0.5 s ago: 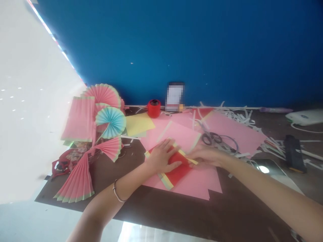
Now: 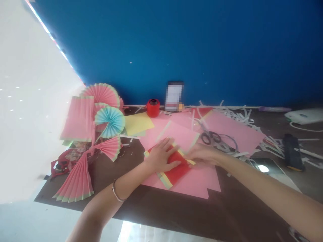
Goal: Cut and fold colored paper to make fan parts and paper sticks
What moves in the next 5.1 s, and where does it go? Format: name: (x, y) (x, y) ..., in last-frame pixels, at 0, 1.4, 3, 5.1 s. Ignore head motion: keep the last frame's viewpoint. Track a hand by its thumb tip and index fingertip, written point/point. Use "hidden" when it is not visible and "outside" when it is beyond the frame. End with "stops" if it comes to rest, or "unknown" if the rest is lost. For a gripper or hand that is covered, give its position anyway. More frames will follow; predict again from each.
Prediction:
red paper with yellow borders: (172, 166) (171, 166) (172, 165) (167, 150)
left hand: (180, 163)/(180, 146) (184, 170)/(186, 153) (186, 176)/(186, 153) (153, 132)/(152, 133)
right hand: (182, 157)/(185, 157) (188, 160)/(190, 162) (216, 187)/(192, 167) unknown

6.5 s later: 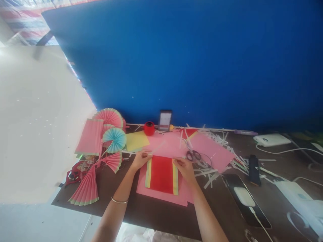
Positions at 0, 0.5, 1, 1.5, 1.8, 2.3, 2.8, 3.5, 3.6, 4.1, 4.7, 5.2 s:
red paper with yellow borders: (162, 174) (162, 175) (162, 175) (161, 175) (161, 174) (163, 172) (163, 171) (162, 168) (162, 168) (162, 167) (162, 166) (162, 161)
left hand: (152, 155)/(152, 154) (152, 156)/(152, 154) (153, 160)/(153, 155) (153, 161)/(153, 158) (152, 159)/(151, 159) (152, 165)/(152, 157) (151, 159)/(151, 158) (151, 163)/(152, 159) (151, 162)/(152, 159) (150, 159)/(150, 159) (148, 162)/(150, 159) (150, 160)/(150, 160)
right hand: (173, 160)/(172, 159) (173, 162)/(172, 161) (173, 165)/(172, 162) (174, 164)/(172, 163) (174, 162)/(173, 163) (174, 167)/(174, 162) (174, 162)/(174, 161) (174, 167)/(173, 164) (174, 166)/(174, 165) (175, 162)/(176, 163) (176, 168)/(174, 164) (175, 165)/(173, 163)

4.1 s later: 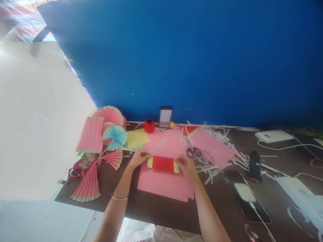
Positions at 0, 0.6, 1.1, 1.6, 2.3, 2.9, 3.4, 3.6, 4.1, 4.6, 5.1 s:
red paper with yellow borders: (163, 164) (163, 163) (162, 158) (163, 155) (162, 157) (161, 154) (159, 156) (156, 155) (147, 163) (142, 160) (139, 160)
left hand: (151, 156)/(151, 156) (148, 159)/(151, 157) (151, 157)/(151, 157) (151, 154)/(148, 151) (151, 156)/(151, 154) (151, 150)/(146, 145) (154, 154)/(152, 151) (150, 153)/(149, 150) (134, 149)/(140, 150) (133, 158)/(145, 155) (139, 155)/(141, 160)
right hand: (175, 159)/(176, 160) (177, 164)/(174, 161) (176, 162)/(174, 160) (175, 159)/(175, 157) (173, 162)/(173, 161) (172, 157)/(173, 157) (169, 162)/(168, 160) (168, 163)/(166, 160) (158, 176)/(153, 173) (154, 176)/(150, 173) (150, 181)/(146, 175)

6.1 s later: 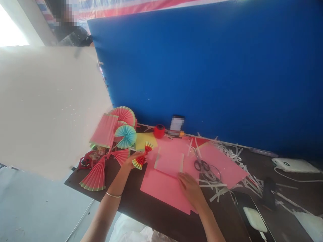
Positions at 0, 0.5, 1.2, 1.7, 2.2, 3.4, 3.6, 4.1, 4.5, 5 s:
red paper with yellow borders: (143, 156) (150, 158) (146, 156) (138, 152) (137, 148) (141, 150) stops
yellow paper sheet: (146, 141) (146, 141) (146, 141) (147, 141) (153, 144) (171, 168) (171, 172) (171, 168) stops
left hand: (145, 153)/(145, 153) (149, 159)/(148, 154) (147, 156)/(146, 152) (140, 148)/(140, 146) (138, 148)/(137, 147) (160, 173)/(168, 172) (159, 171)/(164, 165) (164, 179)/(168, 180) (162, 177)/(166, 178) (161, 175)/(162, 175)
right hand: (180, 180)/(175, 176) (181, 180)/(178, 176) (175, 169)/(172, 167) (150, 148)/(149, 144) (167, 150)/(163, 149) (183, 184)/(184, 175) (186, 183)/(182, 179) (181, 183)/(177, 182) (179, 185)/(178, 186) (179, 184)/(180, 187)

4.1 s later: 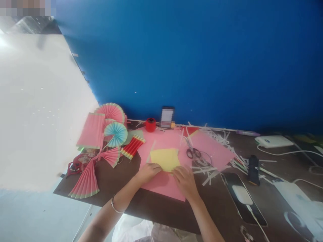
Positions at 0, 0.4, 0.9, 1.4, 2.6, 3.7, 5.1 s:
yellow paper sheet: (165, 160) (166, 161) (166, 161) (166, 160) (166, 160) (166, 161) (165, 171)
left hand: (159, 171)/(163, 171) (157, 170)/(160, 170) (155, 168)/(156, 168) (153, 165)/(155, 166) (157, 171)/(164, 168) (157, 176)/(161, 167) (154, 165)/(157, 167)

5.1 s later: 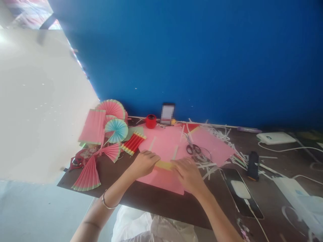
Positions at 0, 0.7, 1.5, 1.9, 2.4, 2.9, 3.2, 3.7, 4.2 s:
yellow paper sheet: (164, 165) (169, 174) (165, 161) (165, 161) (165, 161) (165, 161) (165, 160) (166, 168) (167, 171)
left hand: (154, 160)/(157, 162) (149, 164)/(149, 167) (156, 171)/(158, 171) (154, 168)/(154, 169) (152, 164)/(150, 164) (155, 173)/(156, 173) (159, 171)/(159, 171) (160, 168)/(162, 170) (157, 161)/(159, 164)
right hand: (176, 166)/(173, 163) (185, 166)/(179, 168) (169, 174)/(166, 173) (169, 173)/(170, 176) (170, 169)/(171, 168) (169, 173)/(165, 172) (169, 172)/(166, 173) (169, 171)/(169, 175) (182, 172)/(184, 179)

